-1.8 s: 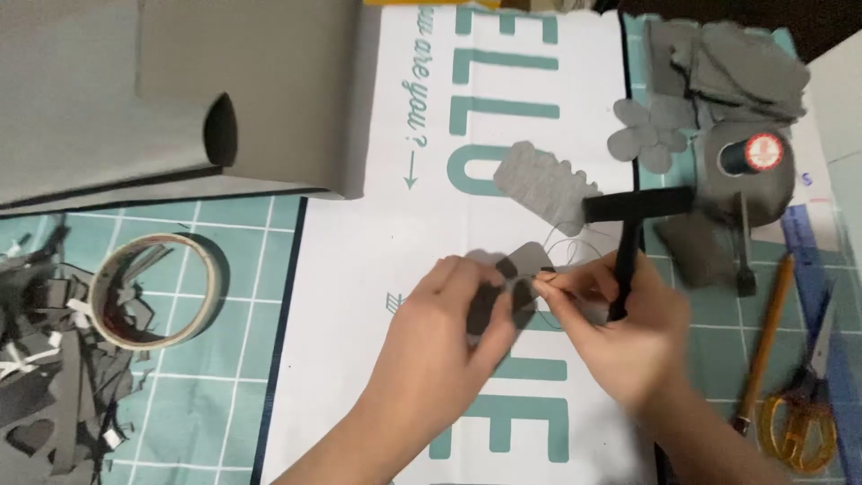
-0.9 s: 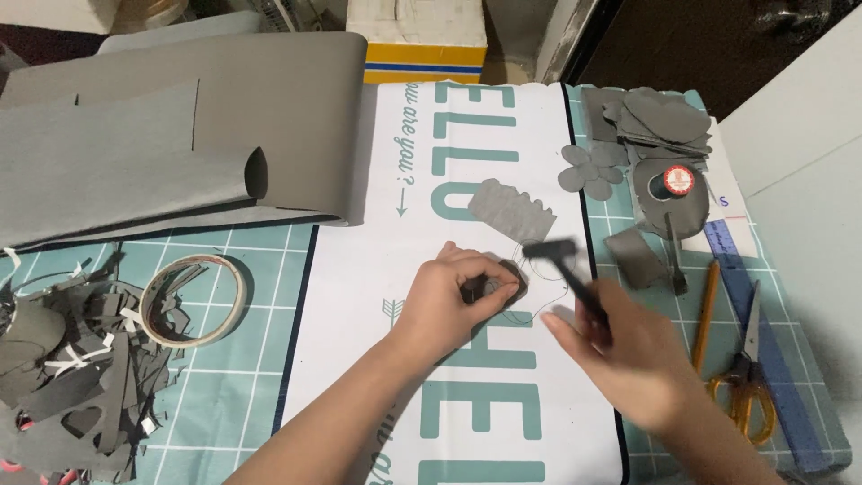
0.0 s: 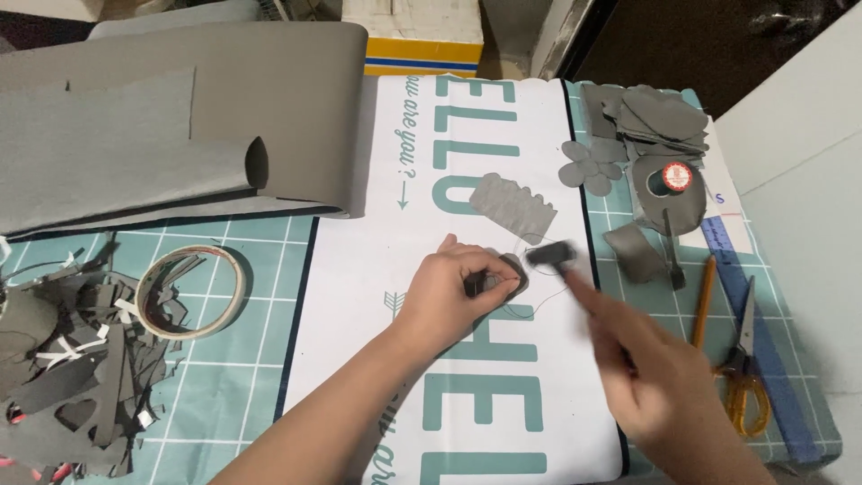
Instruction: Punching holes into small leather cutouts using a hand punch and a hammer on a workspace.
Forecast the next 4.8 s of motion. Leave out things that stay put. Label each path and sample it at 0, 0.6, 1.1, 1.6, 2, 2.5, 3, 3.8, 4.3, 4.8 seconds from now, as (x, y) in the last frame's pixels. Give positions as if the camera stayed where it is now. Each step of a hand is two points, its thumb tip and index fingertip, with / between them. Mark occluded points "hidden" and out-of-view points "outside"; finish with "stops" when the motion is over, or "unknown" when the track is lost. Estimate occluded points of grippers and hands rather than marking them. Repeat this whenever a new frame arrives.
small black hammer: (576, 286) (576, 285) (555, 294) (574, 286) (590, 249) (575, 235) (589, 226) (588, 222) (590, 224) (567, 247)
left hand: (517, 285)/(514, 285) (515, 285)/(513, 287) (513, 284)/(508, 286) (511, 284)/(508, 287) (491, 268)/(500, 253) (482, 326)/(493, 289) (489, 309)/(486, 273) (485, 306)/(488, 271) (487, 306)/(488, 272) (505, 330)/(496, 285)
right hand: (601, 337)/(574, 287) (600, 337)/(580, 280) (584, 343)/(555, 292) (592, 336)/(568, 280) (573, 295)/(577, 290) (515, 282)/(565, 283) (523, 275)/(570, 276) (528, 276)/(571, 273) (529, 278)/(572, 275) (516, 279)/(542, 291)

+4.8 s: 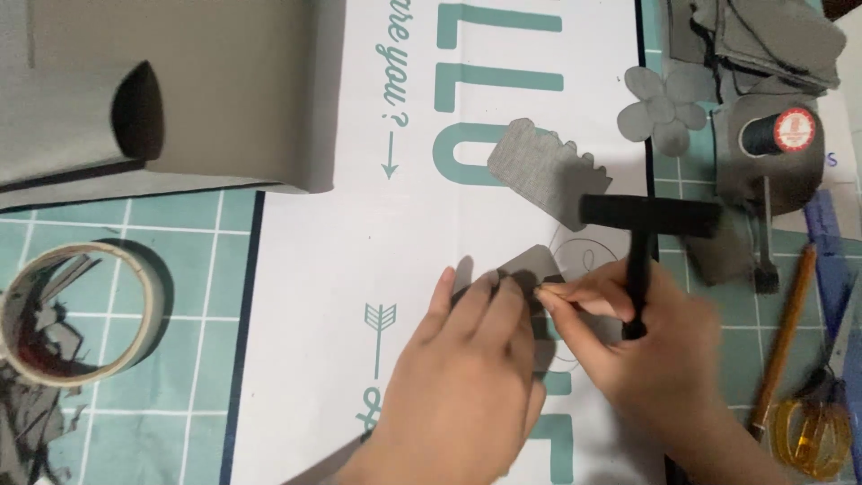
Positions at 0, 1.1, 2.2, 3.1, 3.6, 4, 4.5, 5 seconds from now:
small black hammer: (640, 259) (656, 248) (688, 359) (642, 353) (645, 359) (633, 345) (664, 342) (658, 303)
rounded rectangular gray leather cutout: (516, 278) (534, 313) (545, 319) (531, 318) (527, 321) (527, 321) (535, 315) (534, 314)
threaded metal needle: (537, 291) (572, 320) (572, 318) hidden hidden hidden (564, 317) hidden
left hand: (536, 376)/(526, 305) (562, 325)/(561, 312) (561, 324)/(565, 339) (562, 323)/(557, 332) (561, 323)/(552, 336) (554, 327)/(555, 338) (550, 325)/(550, 334) (545, 327)/(555, 318)
right hand: (554, 295)/(595, 321) (583, 326)/(621, 318) (713, 433)/(706, 335) (677, 412)/(649, 337) (673, 422)/(655, 339) (664, 403)/(639, 324) (682, 401)/(677, 321) (631, 369)/(646, 310)

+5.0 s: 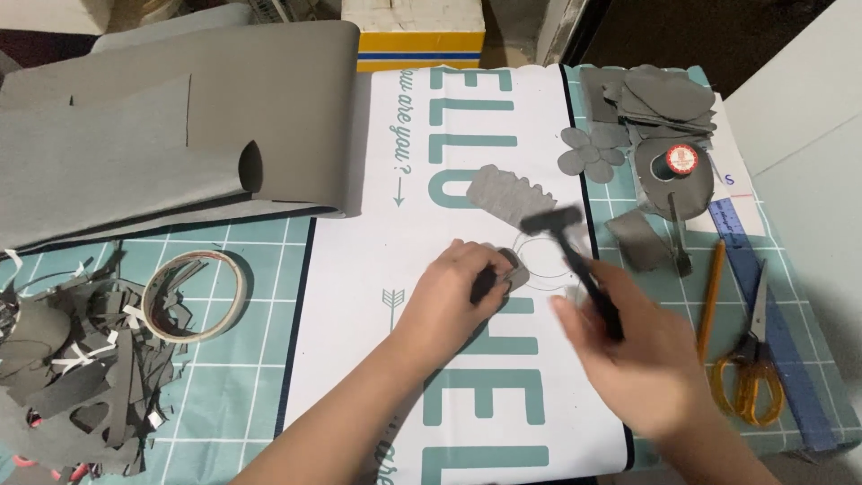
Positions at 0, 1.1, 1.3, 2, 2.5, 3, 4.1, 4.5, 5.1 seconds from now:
small black hammer: (575, 263) (583, 202) (601, 195) (581, 197) (581, 197) (586, 206) (564, 214) (600, 273) (563, 302)
rounded rectangular gray leather cutout: (493, 276) (480, 267) (481, 266) (477, 263) (477, 259) (479, 258) (496, 266) (501, 268) (491, 273)
left hand: (502, 285)/(507, 278) (488, 314)/(488, 273) (489, 316)/(491, 274) (486, 310)/(490, 270) (484, 299)/(488, 267) (482, 295)/(487, 270) (508, 277)/(504, 275) (502, 278)/(504, 274) (498, 278)/(497, 284)
right hand: (559, 305)/(574, 274) (523, 270)/(570, 255) (528, 261)/(584, 246) (522, 260)/(566, 250) (524, 262)/(564, 248) (519, 265)/(548, 263) (507, 285)/(554, 262) (619, 314)/(613, 284) (581, 341)/(571, 292)

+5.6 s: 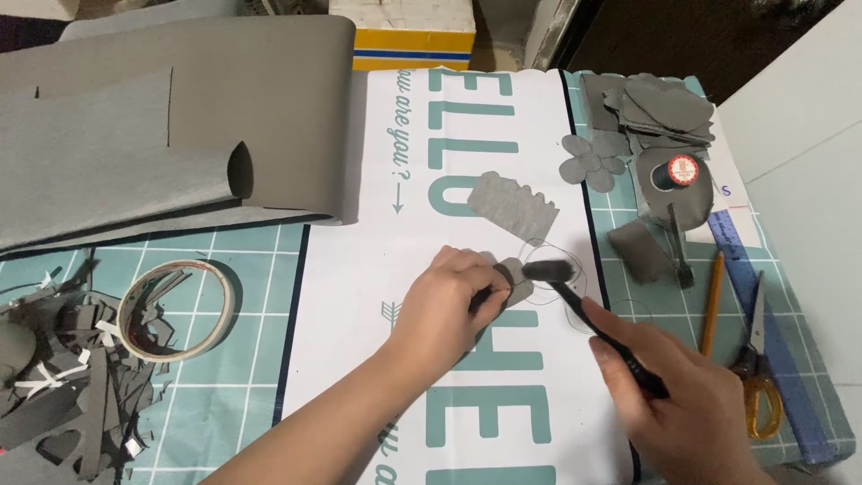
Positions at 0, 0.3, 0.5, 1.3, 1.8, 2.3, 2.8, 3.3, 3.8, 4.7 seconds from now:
small black hammer: (583, 313) (569, 312) (568, 313) (568, 313) (579, 303) (585, 297) (535, 259) (580, 220) stops
left hand: (502, 294)/(503, 296) (503, 294)/(502, 298) (504, 294)/(505, 297) (507, 293)/(503, 296) (503, 290)/(498, 300) (504, 289)/(497, 301) (487, 335)/(500, 307) (496, 322)/(492, 284) (499, 318)/(494, 284) (496, 310)/(494, 283)
right hand: (604, 349)/(594, 307) (592, 352)/(577, 309) (588, 351)/(572, 306) (591, 353)/(572, 307) (599, 344)/(585, 296) (596, 339)/(595, 279) (515, 294)/(528, 285) (523, 279)/(569, 279) (524, 281)/(558, 283) (526, 280)/(566, 281)

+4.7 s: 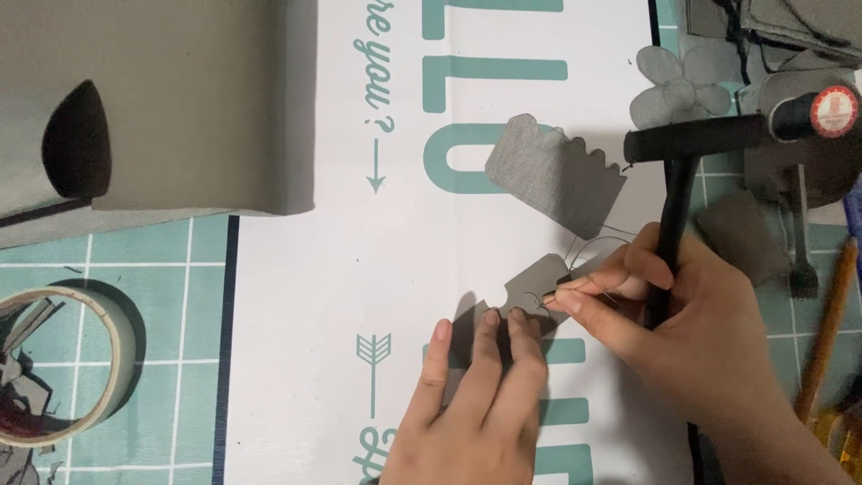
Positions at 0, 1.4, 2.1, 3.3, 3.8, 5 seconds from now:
small black hammer: (676, 209) (599, 257) (694, 347) (661, 387) (648, 377) (642, 379)
rounded rectangular gray leather cutout: (516, 303) (535, 333) (544, 340) (536, 341) (536, 339) (531, 336)
threaded metal needle: (544, 300) (572, 323) (576, 341) (569, 344) (568, 343) (561, 342)
left hand: (529, 373)/(524, 316) (573, 351)/(575, 338) (566, 351)/(572, 339) (563, 351)/(560, 344) (562, 350)/(562, 337) (556, 347)/(551, 343)
right hand: (569, 295)/(636, 307) (575, 328)/(622, 331) (731, 423)/(708, 317) (704, 465)/(665, 363) (701, 458)/(658, 365) (686, 456)/(645, 360)

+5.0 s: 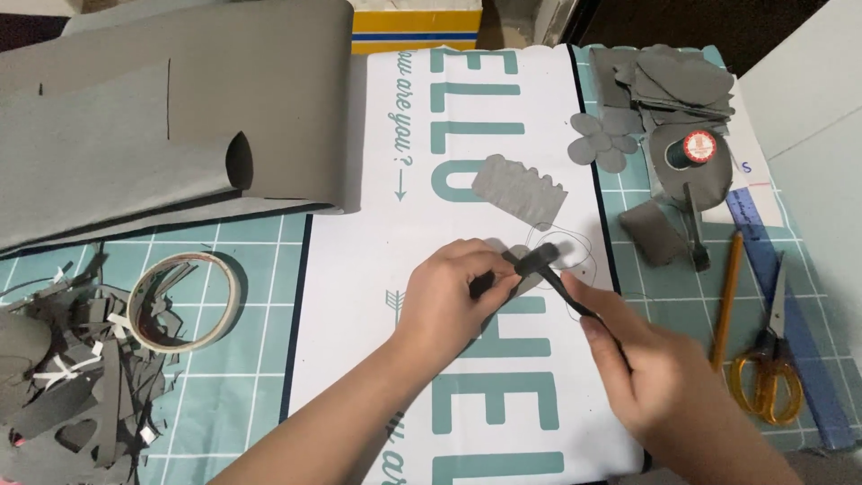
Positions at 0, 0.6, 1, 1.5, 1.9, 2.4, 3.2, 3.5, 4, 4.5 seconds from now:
small black hammer: (566, 294) (574, 231) (578, 225) (624, 191) (600, 202) (656, 194) (673, 178) (705, 177) (738, 178) (724, 179)
rounded rectangular gray leather cutout: (498, 275) (494, 267) (490, 263) (491, 262) (488, 259) (497, 261) (511, 269) (512, 267) (499, 254) (510, 248)
threaded metal needle: (517, 278) (512, 274) (505, 268) (527, 253) (514, 269) (554, 219) (557, 225) (576, 224) (611, 196) (602, 201)
left hand: (514, 280)/(511, 280) (492, 317)/(505, 283) (497, 315)/(501, 274) (501, 302)/(499, 272) (498, 295)/(495, 267) (478, 275)/(459, 262) (501, 284)/(499, 245) (498, 279)/(498, 258) (488, 237)/(493, 241) (486, 260)/(483, 240)
right hand: (594, 336)/(567, 283) (519, 283)/(537, 259) (512, 271)/(562, 271) (535, 252)/(602, 243) (532, 268)/(579, 252) (578, 213)/(629, 216) (578, 215)/(634, 218) (601, 200)/(640, 208) (635, 183)/(654, 205) (622, 189)/(649, 214)

